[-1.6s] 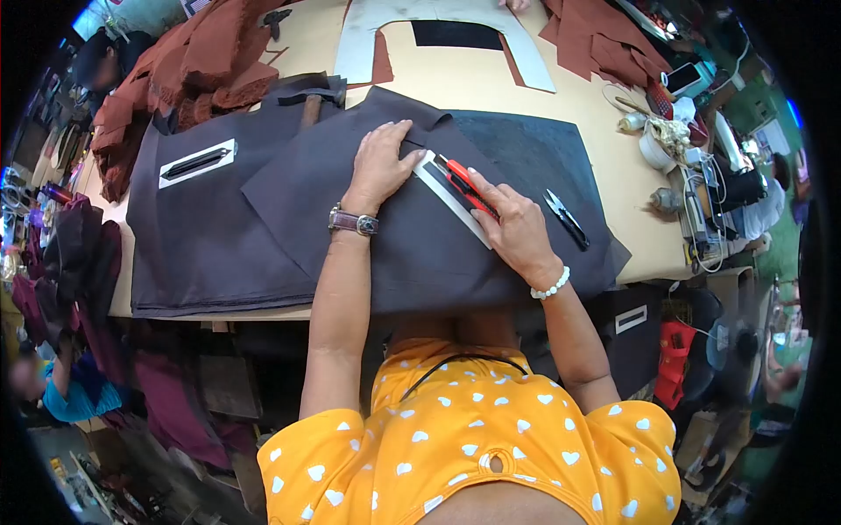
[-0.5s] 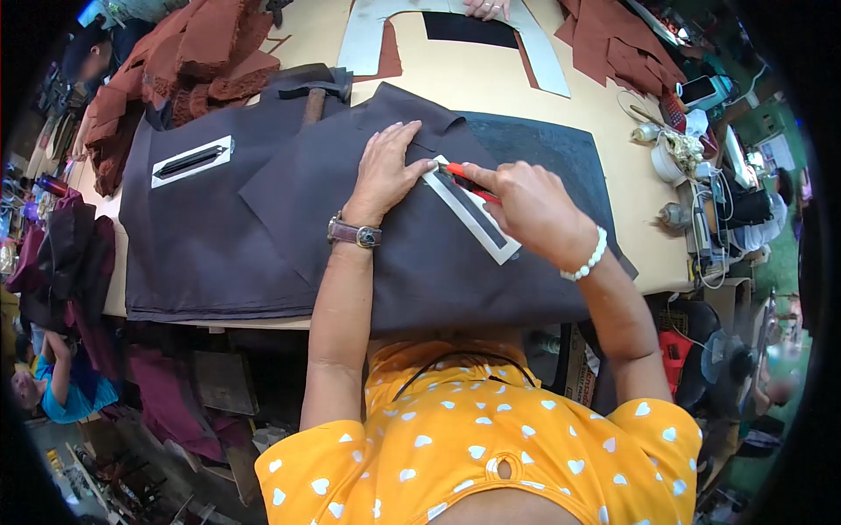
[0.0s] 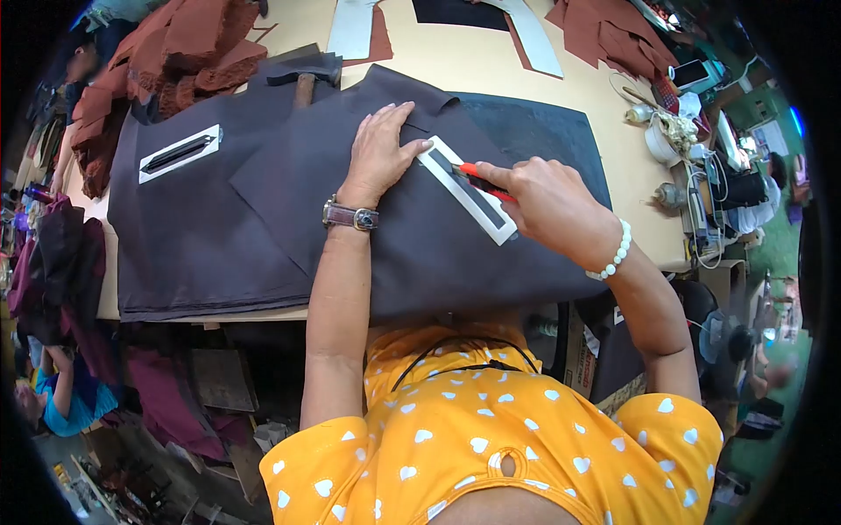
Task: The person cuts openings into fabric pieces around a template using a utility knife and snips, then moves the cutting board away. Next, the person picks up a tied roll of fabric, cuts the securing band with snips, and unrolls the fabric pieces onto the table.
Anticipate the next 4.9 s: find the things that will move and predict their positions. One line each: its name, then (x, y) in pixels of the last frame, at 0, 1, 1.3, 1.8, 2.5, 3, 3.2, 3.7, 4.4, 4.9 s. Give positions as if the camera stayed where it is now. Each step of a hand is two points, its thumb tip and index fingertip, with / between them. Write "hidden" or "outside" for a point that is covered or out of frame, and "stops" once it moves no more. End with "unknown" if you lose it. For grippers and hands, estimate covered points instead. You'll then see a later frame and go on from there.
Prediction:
red utility knife: (482, 180) (576, 149) (585, 165) stops
black thread snips: (578, 213) (578, 213) (577, 206) (480, 189) (499, 224) (509, 223) (509, 225) (520, 251) (529, 239) (528, 243)
dark fabric piece with slot templates: (410, 226) (426, 216) (430, 214) (424, 221) (442, 216) (453, 229) (457, 233) (461, 196) (475, 190) (473, 194)
left hand: (427, 143)/(410, 103) (303, 180)/(279, 171) (291, 132)/(311, 135) (394, 152)/(390, 164) (451, 181)/(415, 188) (471, 183)/(427, 190) (479, 186)/(433, 189) (486, 195)/(486, 189) (500, 204)/(499, 201) (505, 202)/(505, 197)
right hand: (508, 197)/(478, 168) (592, 159)/(596, 154) (582, 215)/(590, 201) (479, 182)/(464, 167) (505, 207)/(498, 213) (511, 210)/(512, 213) (513, 212)/(515, 214) (534, 233)/(521, 242) (534, 231)/(533, 237) (535, 232)/(531, 236)

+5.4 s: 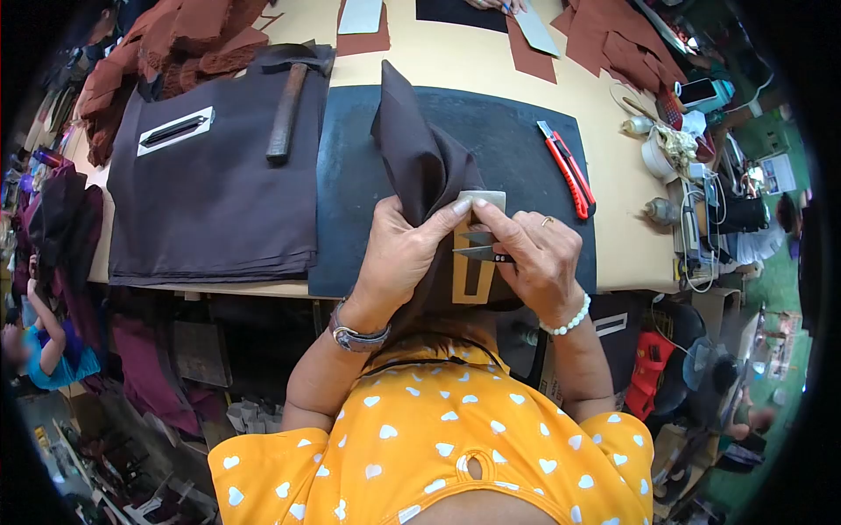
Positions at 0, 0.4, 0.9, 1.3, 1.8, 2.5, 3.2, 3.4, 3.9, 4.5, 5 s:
black thread snips: (486, 249) (513, 187) (517, 251) (501, 271) (553, 221) (501, 238) (515, 241) (514, 245) (517, 248) (512, 260) (507, 266)
dark fabric piece with slot templates: (434, 190) (440, 193) (387, 202) (393, 298) (174, 121) (438, 169) (442, 189) (443, 192) (450, 198) (438, 199) (441, 210)
left hand: (461, 194)/(449, 208) (466, 204)/(458, 202) (364, 167)/(346, 149) (444, 263)/(483, 193) (108, 159)/(100, 155) (473, 173)/(470, 161) (497, 199)/(493, 181) (496, 198)/(491, 176) (496, 205)/(501, 197) (492, 195)/(491, 193) (495, 219)/(492, 205)
right hand: (497, 240)/(482, 205) (476, 203)/(489, 192) (497, 259)/(497, 249) (482, 269)/(481, 256) (559, 227)/(551, 215) (515, 221)/(503, 217) (528, 226)/(528, 223) (527, 233)/(526, 228) (530, 231)/(530, 223) (527, 244)/(522, 241) (530, 247)/(522, 246)

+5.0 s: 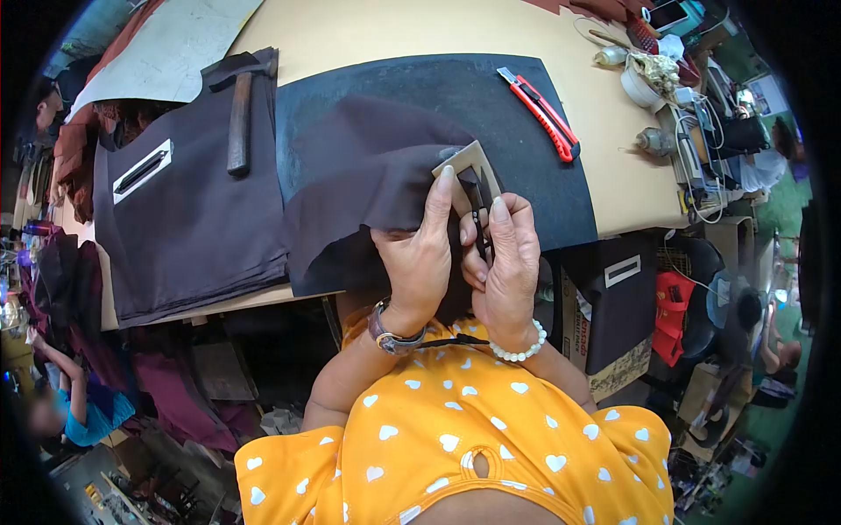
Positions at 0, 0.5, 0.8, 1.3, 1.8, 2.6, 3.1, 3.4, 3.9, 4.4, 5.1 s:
black thread snips: (481, 228) (481, 208) (524, 240) (485, 213) (501, 140) (516, 153) stops
dark fabric piece with slot templates: (388, 184) (391, 171) (393, 162) (395, 177) (385, 187) (367, 200) (347, 197) (365, 173) (369, 168) (368, 167) (362, 179)
left hand: (450, 179)/(444, 165) (452, 176)/(445, 160) (448, 163)/(442, 144) (459, 186)/(458, 169) (426, 178)/(423, 161) (258, 230)/(247, 219) (435, 229)/(433, 218) (427, 221)/(432, 208) (420, 225)/(428, 215) (417, 227)/(422, 216) (362, 222)/(354, 205)
right hand: (499, 203)/(493, 203) (493, 203)/(494, 203) (495, 231)/(512, 186) (490, 191)/(485, 175) (483, 139)/(498, 133) (485, 221)/(478, 170) (463, 224)/(448, 177) (481, 225)/(467, 188) (488, 224)/(486, 195) (468, 215)/(484, 166) (413, 212)/(420, 154)

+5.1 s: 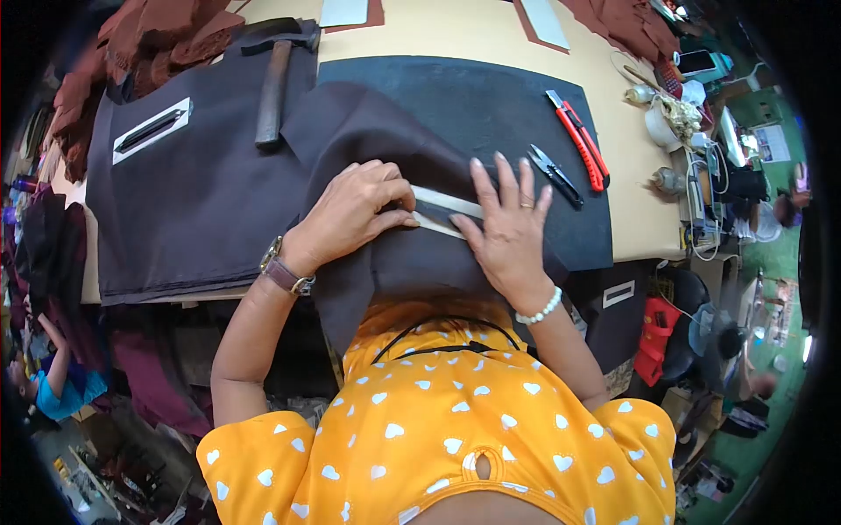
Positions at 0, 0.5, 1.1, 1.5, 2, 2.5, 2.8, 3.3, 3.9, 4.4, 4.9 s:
dark fabric piece with slot templates: (414, 177) (389, 184) (342, 164) (411, 84) (462, 170) (455, 174) (451, 175) (438, 180) (423, 189) (410, 189) (409, 184)
left hand: (410, 222)/(403, 204) (394, 220)/(388, 184) (267, 148)/(238, 113) (420, 148)/(450, 108) (505, 253)/(487, 217) (470, 245)/(473, 232) (467, 247)/(472, 237) (413, 272)/(410, 265) (396, 282)/(385, 275) (395, 282)/(379, 273) (367, 155)/(341, 125)
right hand: (458, 219)/(477, 163) (414, 206)/(430, 144) (362, 23)/(353, 16) (562, 53)/(566, 46) (588, 206)/(592, 184) (510, 235)/(505, 216) (521, 241)/(517, 224) (496, 224)/(505, 174) (461, 240)/(466, 191) (430, 249)/(432, 204) (416, 149)/(421, 117)

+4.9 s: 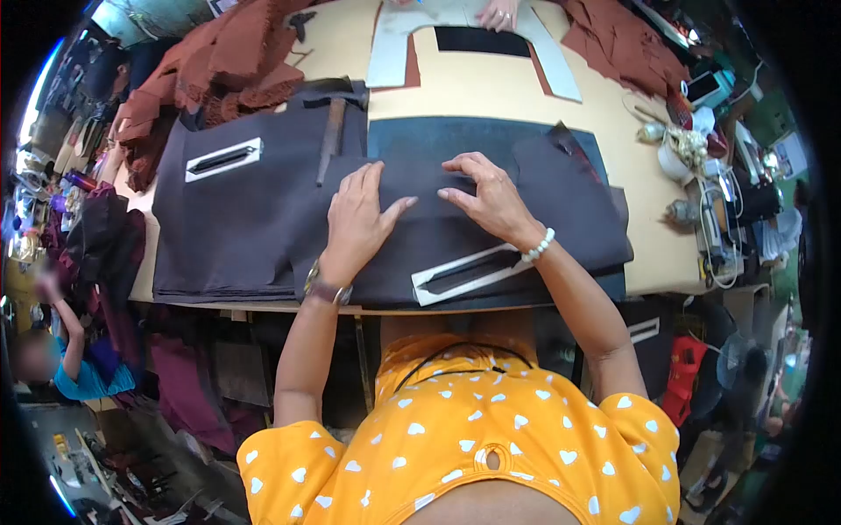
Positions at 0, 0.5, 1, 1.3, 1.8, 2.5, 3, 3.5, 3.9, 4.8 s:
dark fabric piece with slot templates: (440, 223) (403, 210) (301, 156) (310, 158) (204, 13) (254, 191) (264, 197) (264, 192) (260, 191) (274, 190)
left hand: (408, 199)/(387, 174) (313, 153)/(310, 150) (143, 119)/(141, 119) (184, 82)/(186, 98) unknown
right hand: (446, 195)/(450, 169) (451, 174)/(448, 159) (479, 83)/(466, 78) (392, 70)/(420, 71) outside (330, 232)/(301, 210) (327, 247)/(307, 222) (318, 251)/(308, 216) (326, 238)/(310, 210) (316, 221)/(312, 189)

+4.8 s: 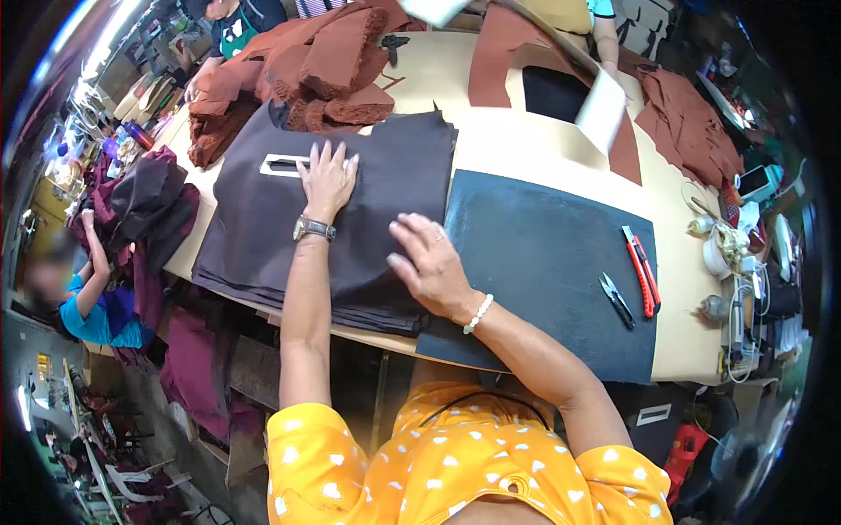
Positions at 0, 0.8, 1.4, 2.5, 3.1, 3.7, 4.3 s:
dark fabric piece with slot templates: (348, 213) (311, 215) (313, 222) (334, 214) stops
wooden-handled hammer: hidden (426, 156) (376, 182) (416, 184) stops
dark fabric piece with slot templates: (650, 432) (650, 432) (650, 432) (651, 436) (651, 430) (678, 304) (649, 343)
left hand: (355, 159)/(341, 144) (373, 167)/(339, 145) (361, 169)/(339, 147) (363, 163)/(341, 144) (359, 158)/(334, 126) (617, 334)/(655, 256) (618, 315)/(634, 295)
right hand: (395, 260)/(397, 228) (406, 185)/(434, 146) (366, 207)/(366, 155) (652, 432)/(655, 450) (666, 461)/(664, 469) (672, 291)/(666, 274) (612, 368)/(711, 327)

